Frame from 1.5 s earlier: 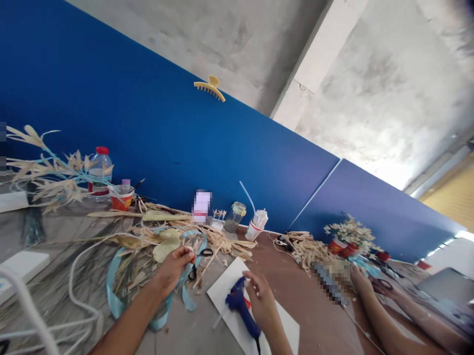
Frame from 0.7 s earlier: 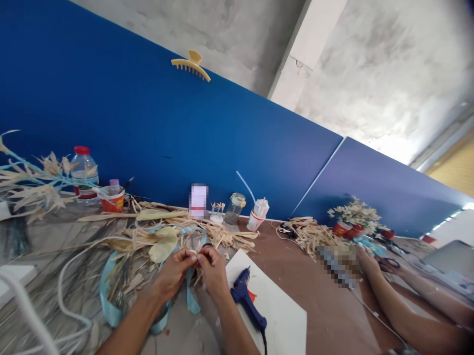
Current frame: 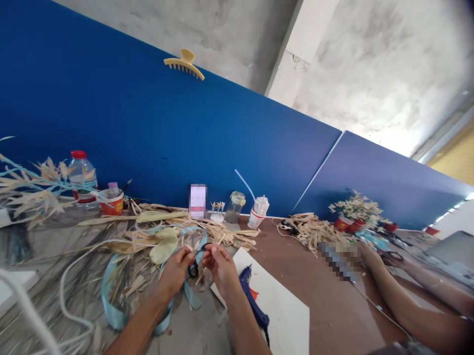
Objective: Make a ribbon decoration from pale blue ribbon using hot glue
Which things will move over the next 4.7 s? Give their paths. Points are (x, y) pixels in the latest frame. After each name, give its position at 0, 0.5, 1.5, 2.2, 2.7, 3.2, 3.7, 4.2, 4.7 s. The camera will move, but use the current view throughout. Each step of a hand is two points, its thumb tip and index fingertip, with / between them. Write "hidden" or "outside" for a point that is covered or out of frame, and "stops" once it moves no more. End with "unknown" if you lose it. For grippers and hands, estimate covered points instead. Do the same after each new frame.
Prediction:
left hand: (198, 253)/(193, 261) (190, 255)/(196, 255) (194, 255)/(198, 255) (201, 253)/(199, 248) (206, 259)/(205, 247) (204, 258)/(203, 251) (203, 258)/(203, 252) (206, 258)/(203, 254) (202, 256)/(197, 257)
right hand: (212, 247)/(207, 248) (203, 252)/(204, 260) (204, 256)/(204, 253) (199, 255)/(197, 258) (201, 253)/(202, 258) (203, 257)/(201, 255) (203, 256)/(203, 261) (204, 259)/(202, 263) (201, 259)/(199, 266)

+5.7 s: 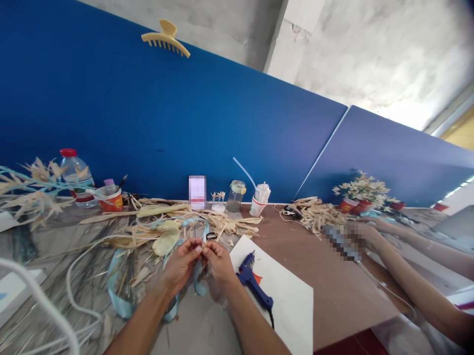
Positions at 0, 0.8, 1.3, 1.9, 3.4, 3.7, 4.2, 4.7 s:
left hand: (204, 247)/(202, 242) (205, 246)/(203, 244) (206, 246)/(203, 245) (207, 247)/(205, 245) (209, 247)/(206, 256) stops

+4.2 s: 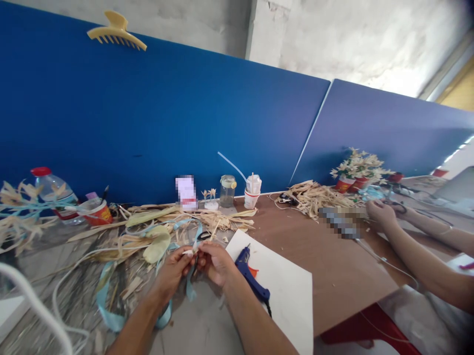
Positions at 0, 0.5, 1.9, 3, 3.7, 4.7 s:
small corn husk flower: (190, 251) (190, 249) (171, 237) (159, 240) (148, 240) (154, 240)
pale blue ribbon: (190, 286) (190, 286) (190, 286) (190, 286) (190, 286) (170, 283)
left hand: (195, 251)/(195, 255) (195, 249)/(195, 257) (175, 241)/(171, 242) (163, 238)/(164, 243) (157, 238)/(159, 244) (162, 239)/(164, 246)
right hand: (198, 244)/(200, 250) (202, 236)/(201, 249) (212, 233)/(215, 239) (205, 243)/(203, 249) (189, 272)/(179, 259) (218, 247)/(209, 264)

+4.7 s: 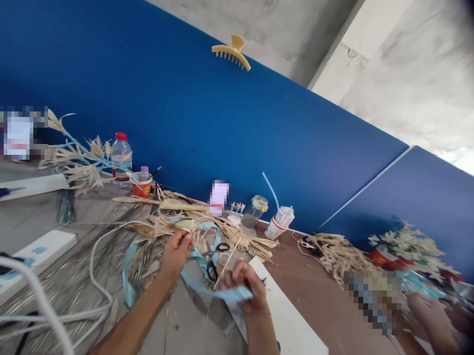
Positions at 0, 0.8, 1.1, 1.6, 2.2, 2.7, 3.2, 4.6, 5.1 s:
small corn husk flower: (186, 232) (189, 235) (190, 234) (187, 233) (192, 234) (192, 236) (193, 237) (192, 237) (197, 237)
pale blue ribbon: (209, 290) (190, 272) (203, 269) (203, 269) (203, 269) (203, 265) (200, 267) (210, 265) (203, 271)
black-handled scissors: (213, 257) (213, 257) (213, 257) (208, 257) (228, 239) (233, 241) stops
left hand: (193, 234)/(192, 241) (195, 237)/(193, 245) (196, 236)/(193, 244) (194, 235)/(192, 242) (196, 237)/(194, 245) (197, 238)/(196, 245) stops
right hand: (249, 270)/(231, 282) (192, 298)/(185, 288) (235, 258)/(228, 254) (213, 271)/(211, 275) (233, 254)/(231, 255) (211, 261)/(209, 243) (201, 270)/(201, 255) (224, 257)/(219, 255) (226, 255)/(228, 246)

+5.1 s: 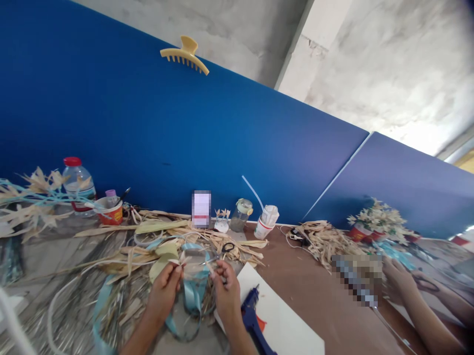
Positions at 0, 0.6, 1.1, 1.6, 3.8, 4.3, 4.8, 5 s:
small corn husk flower: (180, 262) (185, 266) (187, 270) (188, 268) (169, 263) (176, 263) (181, 262) (183, 262)
thin corn husk strip: (210, 268) (203, 274) (203, 275) (204, 272) hidden hidden (195, 272) (196, 270)
left hand: (184, 265)/(183, 274) (192, 271)/(193, 275) (192, 273)/(189, 286) (193, 272)/(188, 289) (177, 261)/(172, 277) (182, 264)/(174, 281) unknown
right hand: (215, 274)/(216, 263) (210, 278)/(209, 266) (210, 278)/(209, 267) (211, 277)/(210, 265) (201, 281)/(195, 266) (195, 276)/(190, 278) (203, 271)/(197, 269) (204, 271)/(201, 270)

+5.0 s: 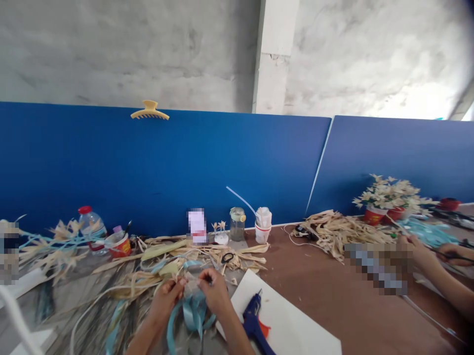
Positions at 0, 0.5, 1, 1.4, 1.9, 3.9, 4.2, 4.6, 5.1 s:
small corn husk flower: (179, 277) (187, 273) (185, 277) (184, 276) (184, 276) hidden (169, 276) (171, 276) (173, 278)
black-handled scissors: (223, 263) (223, 263) (223, 263) (223, 263) (223, 263) (222, 270) (225, 267) (222, 270) (219, 280)
left hand: (188, 276)/(182, 291) (194, 273)/(193, 282) (194, 276)/(191, 287) (196, 279)/(194, 282) (197, 282)/(195, 284) unknown
right hand: (201, 283)/(197, 282) (206, 281)/(202, 281) (201, 285)/(198, 285) (202, 281)/(202, 281) (205, 279)/(205, 279) (230, 272)/(226, 259) (229, 289)/(222, 265) (225, 278)/(221, 260) (223, 289)/(215, 278)

